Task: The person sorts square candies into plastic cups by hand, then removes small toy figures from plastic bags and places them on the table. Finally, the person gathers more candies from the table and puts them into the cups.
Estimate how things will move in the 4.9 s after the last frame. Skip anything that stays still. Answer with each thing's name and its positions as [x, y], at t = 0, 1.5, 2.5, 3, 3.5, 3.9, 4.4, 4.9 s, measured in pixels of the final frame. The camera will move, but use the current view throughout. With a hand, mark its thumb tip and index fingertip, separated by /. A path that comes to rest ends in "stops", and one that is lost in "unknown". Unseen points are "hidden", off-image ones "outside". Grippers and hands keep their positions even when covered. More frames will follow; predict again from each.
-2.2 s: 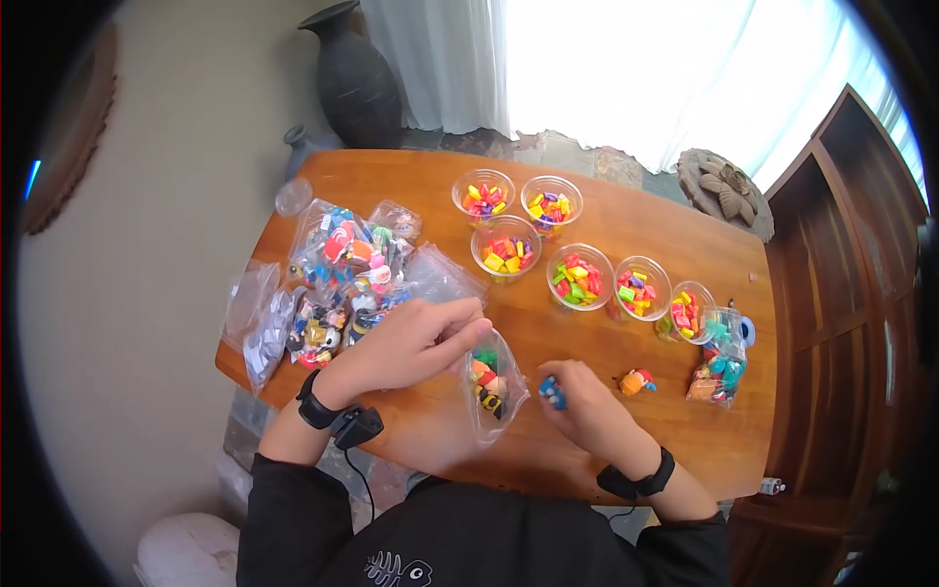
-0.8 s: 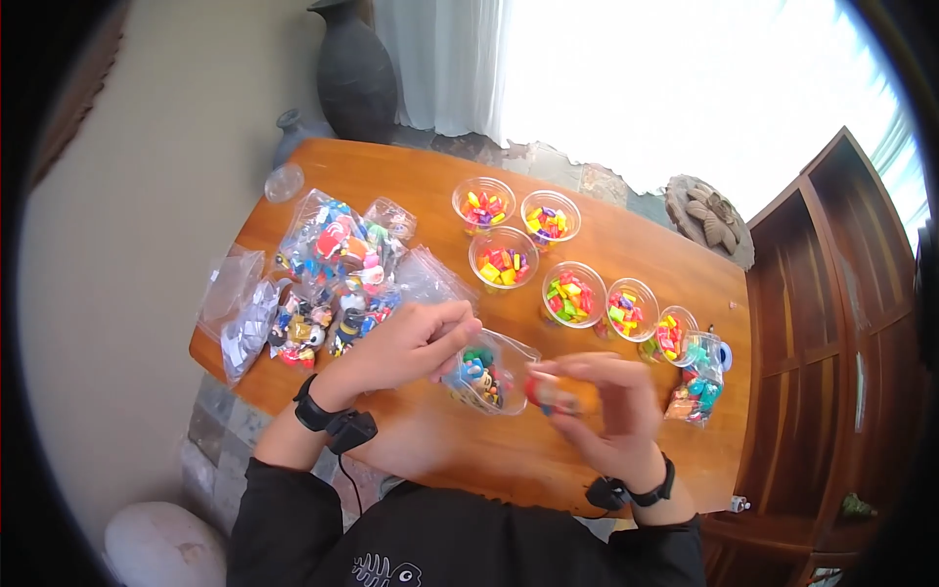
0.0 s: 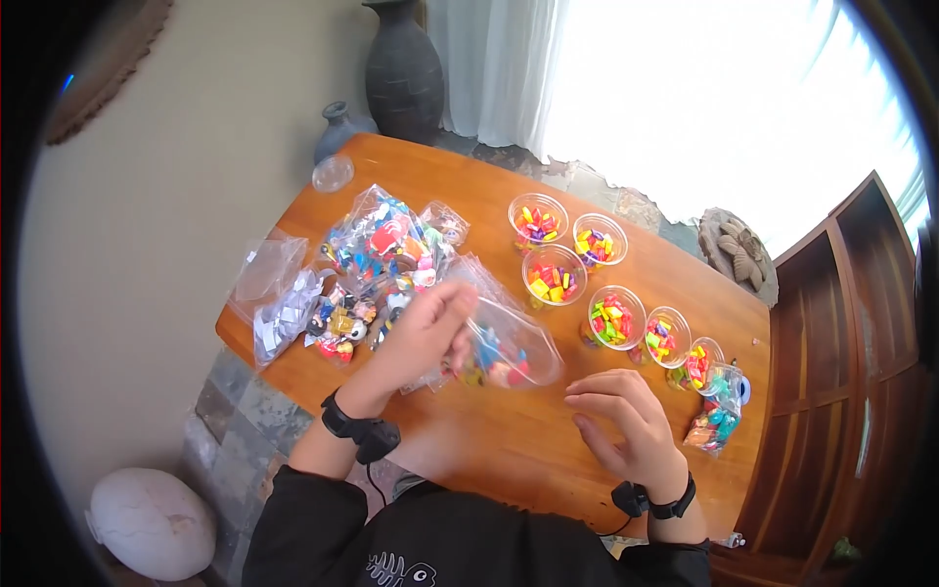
clear zip bag with yellow-black and orange figures: [506, 349] [496, 310] [474, 312] stops
orange and red toy figure: [508, 373] hidden [477, 285] stops
clear bag with red, pink and blue figures: [386, 232] [386, 232] [399, 244] [390, 237] [433, 239] [471, 263] [472, 200] [483, 224]
left hand: [467, 289]/[469, 316] [490, 293]/[485, 255] [371, 230]/[364, 228] [361, 238]/[360, 241] [382, 203]/[392, 208] [401, 200]/[417, 205] [410, 158]/[424, 157] [441, 193]/[445, 188]

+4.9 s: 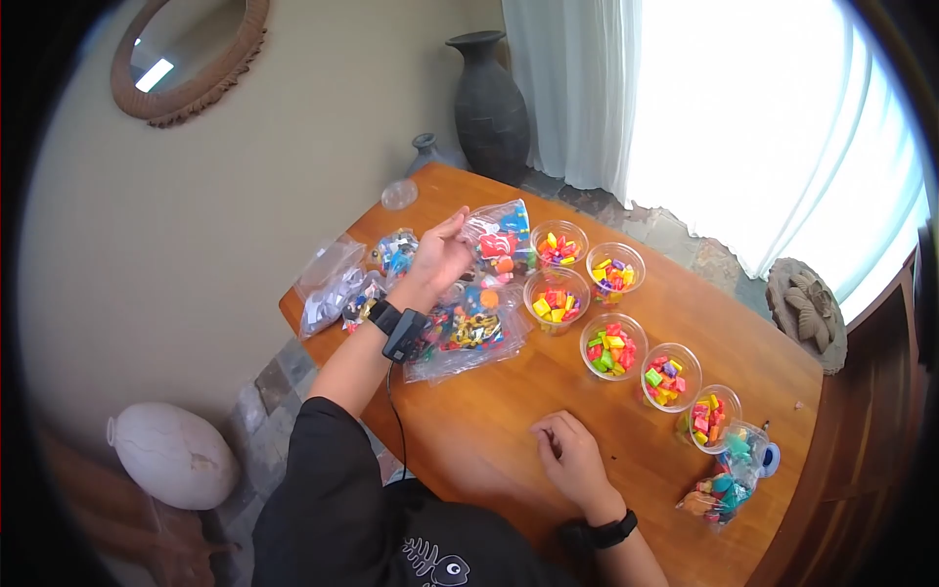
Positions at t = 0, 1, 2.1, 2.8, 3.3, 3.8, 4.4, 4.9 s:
clear bag with red, pink and blue figures: [496, 242] [477, 243] stops
clear zip bag for blue, black and yellow figures: [396, 252] [401, 253] [472, 375] [560, 410] [579, 420] [583, 401] [560, 399] [565, 405]
toy figure in orange suit: hidden hidden [485, 407] [583, 439] [606, 446] [585, 440] hidden hidden
light blue hooded toy figure: hidden hidden [514, 382] [607, 421] [610, 417] [613, 413] [541, 396] [547, 397]
teal and white shark toy figure: hidden hidden [438, 376] [539, 406] [559, 418] [549, 402] hidden hidden
left hand: [461, 213]/[467, 209] [414, 265]/[398, 246] [448, 291]/[458, 286] outside [504, 550]/[516, 568] [536, 435]/[546, 372] [531, 432]/[550, 376] [548, 422]/[551, 394]
right hand: [542, 436]/[537, 430] [541, 435]/[538, 431] [560, 429]/[550, 401] [619, 424]/[575, 394] [640, 428]/[587, 395] [634, 415]/[598, 391] [592, 425]/[615, 409] [612, 422]/[622, 417]

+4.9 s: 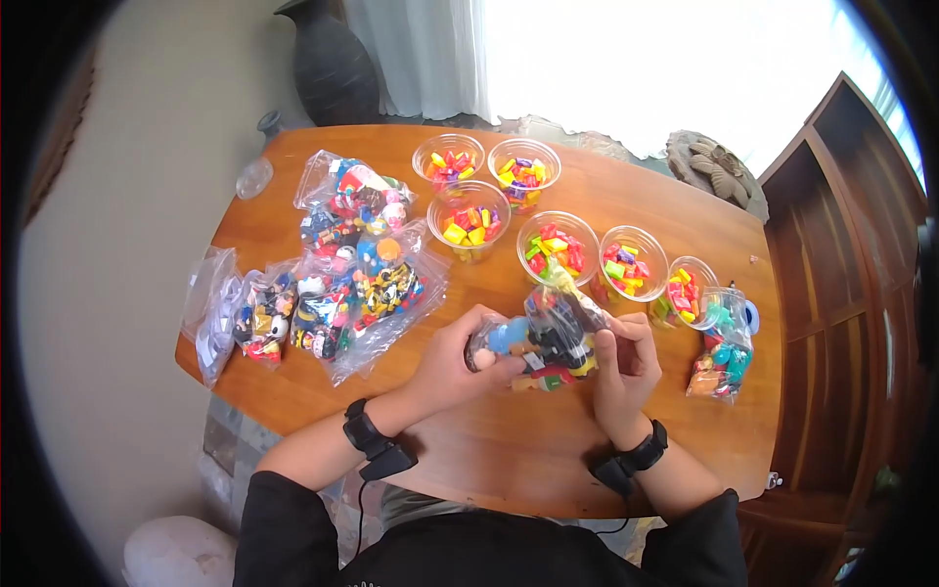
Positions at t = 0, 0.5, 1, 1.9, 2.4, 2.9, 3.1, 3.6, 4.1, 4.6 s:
clear zip bag for blue, black and yellow figures: [540, 338] [542, 353] [521, 356] [531, 309] [561, 273] [569, 313] [551, 326] [519, 298] [524, 310] [527, 312]
red and green toy figure: [549, 380] [551, 392] [529, 407] [532, 389] [553, 387] [553, 387] [556, 383] [561, 374] [579, 352] [423, 380]
yellow and black toy figure: [581, 360] [582, 354] [569, 367] [577, 353] [558, 400] stops
toy figure in orange suit: hidden [506, 386] [517, 405] stops
left hand: [522, 364]/[508, 331] [502, 328]/[507, 319] [496, 356]/[515, 311] [525, 393]/[524, 308] [517, 371]/[523, 314] [506, 354]/[501, 308] [498, 338]/[496, 325] [483, 312]/[485, 314] [476, 325]/[491, 332] [482, 350]/[488, 341]
right hand: [594, 335]/[603, 325] [597, 327]/[602, 322] [560, 324]/[570, 319] [598, 239]/[603, 227] [666, 200]/[661, 187] [670, 266]/[668, 264] [657, 290]/[659, 285] [588, 384]/[609, 343] [634, 355]/[640, 335] [498, 427]/[481, 425]

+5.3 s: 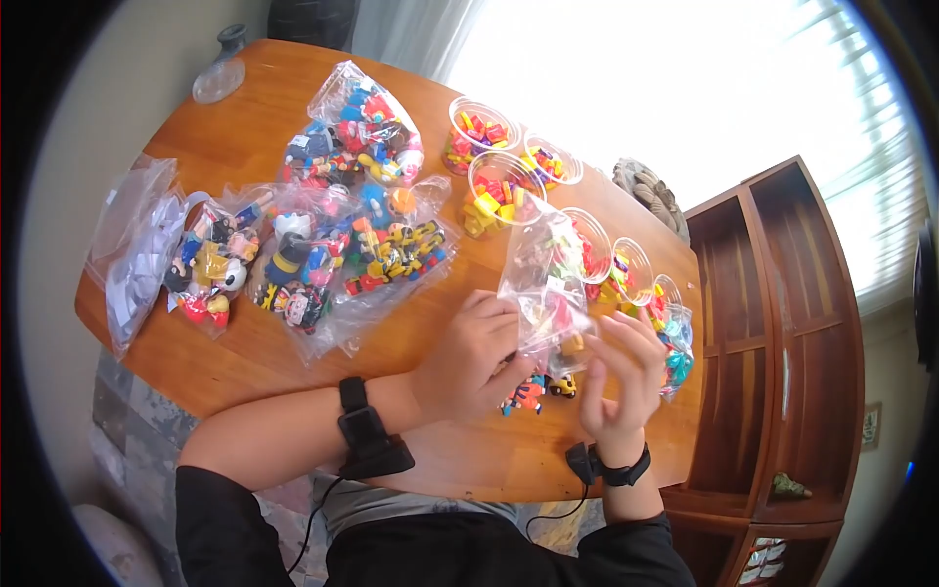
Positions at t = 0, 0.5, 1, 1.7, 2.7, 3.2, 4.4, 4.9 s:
clear zip bag for blue, black and yellow figures: [546, 279] [572, 295] [571, 316] [576, 318] [541, 289] [512, 290] [459, 370] [441, 357]
red and green toy figure: [565, 320] [573, 331] [577, 341] hidden hidden [449, 374] hidden hidden
yellow and black toy figure: [562, 386] [564, 383] [610, 401] [575, 341] hidden hidden [420, 381] [391, 353]
dark grey and orange toy figure: [500, 381] [500, 381] [500, 381] [500, 381] [500, 381] [500, 381] [502, 365] [503, 344]
left hand: [531, 362]/[518, 351] [534, 359]/[528, 343] [534, 347]/[523, 348] [550, 383]/[532, 375] [501, 282]/[452, 328] [464, 217]/[437, 275] [473, 240]/[478, 274] [502, 306]/[472, 303]
right hand: [592, 351]/[592, 336] [559, 396]/[574, 348] [603, 398]/[599, 375] [562, 353]/[594, 311] [570, 343]/[584, 329] [562, 338]/[599, 289] [516, 388]/[517, 350] [493, 366]/[509, 344]

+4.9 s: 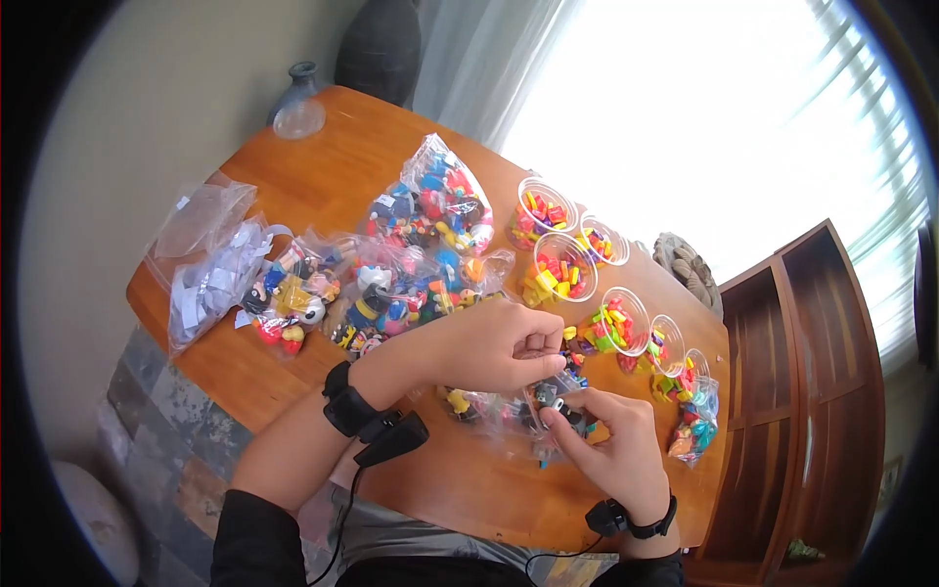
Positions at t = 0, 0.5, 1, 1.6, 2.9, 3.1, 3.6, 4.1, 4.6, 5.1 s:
clear zip bag for blue, black and yellow figures: [502, 408] [512, 370] [518, 364] [516, 370] [523, 366] [519, 367] [518, 367] [518, 364] stops
yellow and black toy figure: [459, 401] [458, 380] stops
dark grey and orange toy figure: [555, 402] [496, 396] [494, 399] stops
toy figure in orange suit: [562, 448] [562, 448] [572, 434] [648, 391] [535, 375] [532, 375] [540, 374] stops
light blue hooded toy figure: [539, 419] [539, 419] [539, 419] [539, 419] [557, 414] [633, 367] [515, 353] [511, 344] stops
left hand: [558, 370]/[533, 365] [552, 294]/[533, 306] [549, 292]/[535, 301] [553, 300]/[539, 310] [555, 300]/[548, 315] [557, 305]/[549, 318] [555, 299]/[545, 311] [553, 287]/[538, 304] stops
right hand: [545, 419]/[561, 402] [566, 420]/[590, 390] [546, 436]/[559, 406] [613, 402]/[633, 387] [552, 426]/[564, 391] [612, 386]/[634, 347] [584, 380]/[597, 357] [558, 426]/[571, 375] [573, 422]/[583, 407] [555, 438]/[559, 418]

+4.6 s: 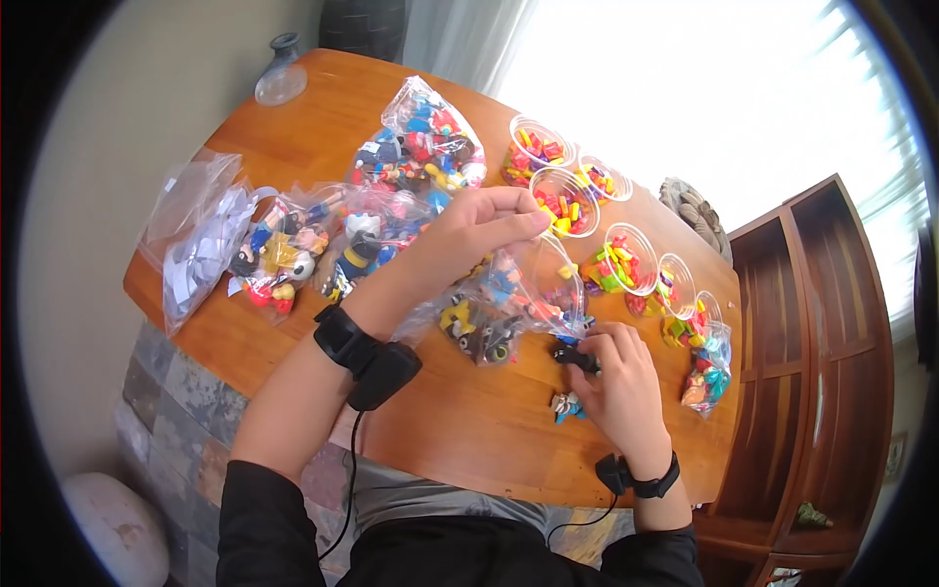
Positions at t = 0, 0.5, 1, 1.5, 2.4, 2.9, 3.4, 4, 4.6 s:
clear zip bag for blue, black and yellow figures: [512, 302] [508, 301] [496, 311] [493, 301] [500, 302] [484, 304] [491, 306] [491, 308] [478, 306]
yellow and black toy figure: [458, 317] [455, 318] [453, 321] [442, 321] [448, 321] [443, 322] [443, 322] [446, 325] [433, 321]
toy figure in orange suit: [540, 308] [537, 310] [535, 316] [522, 317] [527, 318] [514, 321] [515, 322] [517, 323] [505, 316]
light blue hooded toy figure: [505, 279] [499, 282] [496, 288] [470, 290] [479, 291] [460, 294] [467, 294] hidden hidden
black toy figure: [577, 358] [557, 377] [557, 289] [515, 293] [520, 294] hidden hidden hidden hidden
royal blue and white toy figure: [572, 335] [572, 335] [572, 335] [572, 335] [631, 295] [512, 294] [509, 296] [508, 298] [490, 286]
teal and white shark toy figure: [568, 405] [568, 405] [568, 405] [568, 405] [568, 405] [568, 405] [568, 408] [582, 315] [539, 282]
right hand: [580, 367]/[590, 350] [562, 385]/[564, 363] [549, 311]/[563, 272] [575, 332]/[585, 289] [618, 315]/[630, 272] [553, 296]/[539, 274] [575, 421]/[578, 384] [577, 315]/[606, 272] [541, 289]/[566, 260]

